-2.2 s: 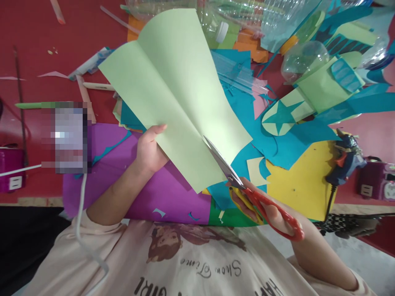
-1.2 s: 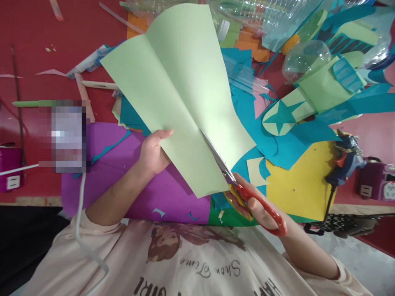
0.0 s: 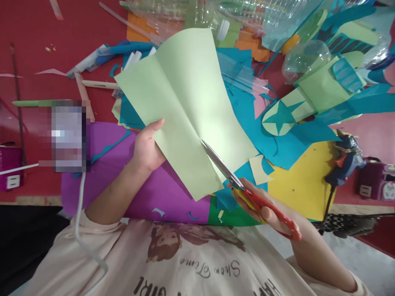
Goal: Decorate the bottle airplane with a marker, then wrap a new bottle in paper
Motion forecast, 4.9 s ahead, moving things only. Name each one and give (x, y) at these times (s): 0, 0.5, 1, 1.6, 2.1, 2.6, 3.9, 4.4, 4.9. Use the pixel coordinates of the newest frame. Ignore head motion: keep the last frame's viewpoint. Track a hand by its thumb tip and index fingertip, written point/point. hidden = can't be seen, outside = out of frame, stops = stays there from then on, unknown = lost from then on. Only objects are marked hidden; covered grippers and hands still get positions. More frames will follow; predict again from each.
large light green paper sheet: (194, 111) (199, 111) (196, 111) (196, 109) (197, 111) (203, 117) (208, 124) (210, 130) (211, 130)
left hand: (164, 119)/(166, 112) (170, 123)/(176, 119) (170, 124)/(176, 120) (170, 124)/(177, 117) (172, 126)/(179, 122) (177, 130)/(182, 126) (174, 123)/(181, 116) (179, 128)/(187, 124) (180, 130)/(189, 126)

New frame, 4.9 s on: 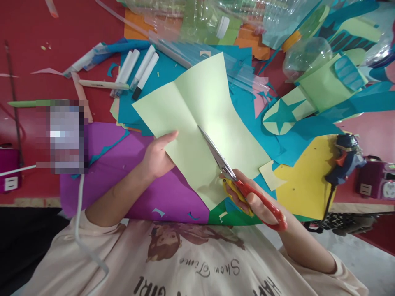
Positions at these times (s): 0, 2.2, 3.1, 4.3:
large light green paper sheet: (211, 130) (214, 134) (216, 134) (221, 142)
left hand: (179, 129)/(189, 126) (173, 126)/(183, 122) (172, 126)/(184, 119) (175, 127)/(187, 124)

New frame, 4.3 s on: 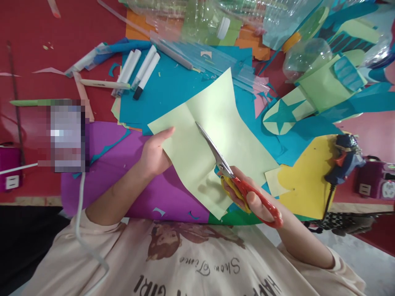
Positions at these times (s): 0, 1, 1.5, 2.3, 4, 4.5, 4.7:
scissors with red and yellow handles: (230, 173) (229, 173) (231, 175) (226, 172) (224, 168) stops
large light green paper sheet: (221, 141) (224, 144) (228, 145) (229, 148) (234, 148) (237, 148) (237, 148)
left hand: (176, 126)/(188, 123) (182, 126)/(181, 115) (183, 131)/(177, 129) (190, 133)/(187, 130) (191, 137)/(190, 133) (189, 136)/(187, 130) (182, 129)/(178, 124)
right hand: (250, 197)/(222, 186) (245, 200)/(220, 183) (255, 200)/(219, 184) (240, 194)/(215, 179) (241, 188)/(218, 179) (235, 185)/(215, 176) (234, 181)/(215, 174)

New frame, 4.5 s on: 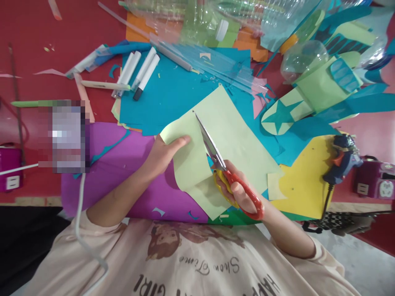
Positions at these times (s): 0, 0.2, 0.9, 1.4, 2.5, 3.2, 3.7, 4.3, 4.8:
scissors with red and yellow handles: (223, 168) (224, 167) (276, 140) (286, 137) stops
large light green paper sheet: (236, 148) (236, 148) (236, 148) (235, 147) (215, 117) (214, 124) (214, 124) (241, 120) (243, 120)
narrow light green paper strip: (191, 160) (188, 160) (172, 160) (176, 166) stops
clear plastic bottle with red cap: (246, 8) (246, 8) (246, 8) (246, 8) (246, 8) outside (295, 20) (210, 97) (209, 103)
left hand: (188, 136)/(186, 131) (182, 130)/(177, 124) (176, 125)/(180, 108) (192, 137)/(196, 132) (159, 121)/(163, 106) (163, 130)/(169, 106) (165, 127)/(166, 101) (188, 127)/(195, 94) (194, 136)/(196, 103)
right hand: (233, 185)/(214, 176) (232, 180)/(214, 174) (270, 150)/(273, 135) (260, 153)/(263, 140) (275, 109)/(273, 102) (252, 21)/(281, 11) (291, 36)/(273, 46) (216, 132)/(212, 113) (225, 131)/(217, 107)

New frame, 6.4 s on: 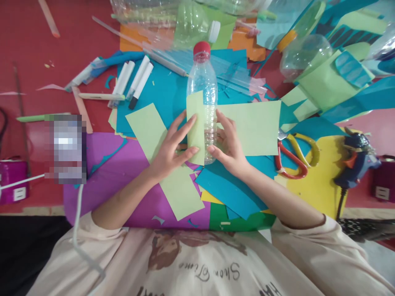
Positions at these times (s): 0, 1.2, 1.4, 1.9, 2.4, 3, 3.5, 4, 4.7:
large light green paper sheet: (241, 129) (237, 135) (237, 135) (234, 135) (234, 137) (234, 138) (233, 139) (232, 138) (193, 142)
clear plastic bottle with red cap: (202, 107) (199, 113) (198, 113) (193, 115) (191, 117) (190, 120) (191, 121) (190, 119) (189, 116)
left hand: (198, 152)/(197, 116) (201, 162)/(196, 116) (201, 162)/(195, 115) (195, 153)/(197, 121) (195, 152)/(187, 110) (195, 153)/(184, 107) (191, 148)/(182, 108) (193, 146)/(176, 102) (182, 136)/(174, 108)
right hand: (208, 149)/(214, 110) (204, 160)/(202, 134) (203, 160)/(201, 135) (196, 170)/(191, 145) (197, 171)/(192, 144) (198, 169)/(192, 141) (198, 170)/(193, 143) (198, 171)/(193, 143) (198, 172)/(196, 142)

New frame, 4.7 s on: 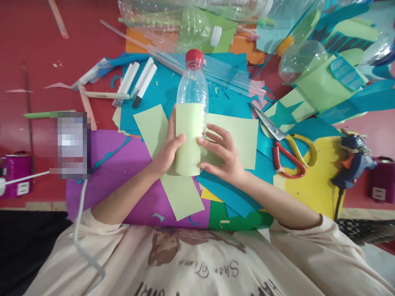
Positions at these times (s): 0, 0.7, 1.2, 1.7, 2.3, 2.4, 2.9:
large light green paper sheet: (194, 140) (192, 139) (188, 141) (187, 143) (186, 145) (186, 145) (183, 148)
clear plastic bottle with red cap: (191, 114) (191, 113) (187, 115) (185, 117) (184, 119) (184, 119) (181, 123)
left hand: (184, 134)/(176, 107) (186, 132)/(193, 119) (179, 127)/(193, 125) (180, 130)/(192, 129) (176, 129)/(187, 129) (175, 129)/(187, 129) (166, 120)/(191, 124)
right hand: (199, 169)/(197, 139) (196, 170)/(196, 142) (196, 168)/(193, 136) (194, 171)/(194, 136) (195, 174)/(197, 132) (194, 175)/(199, 132) (183, 190)/(189, 140)

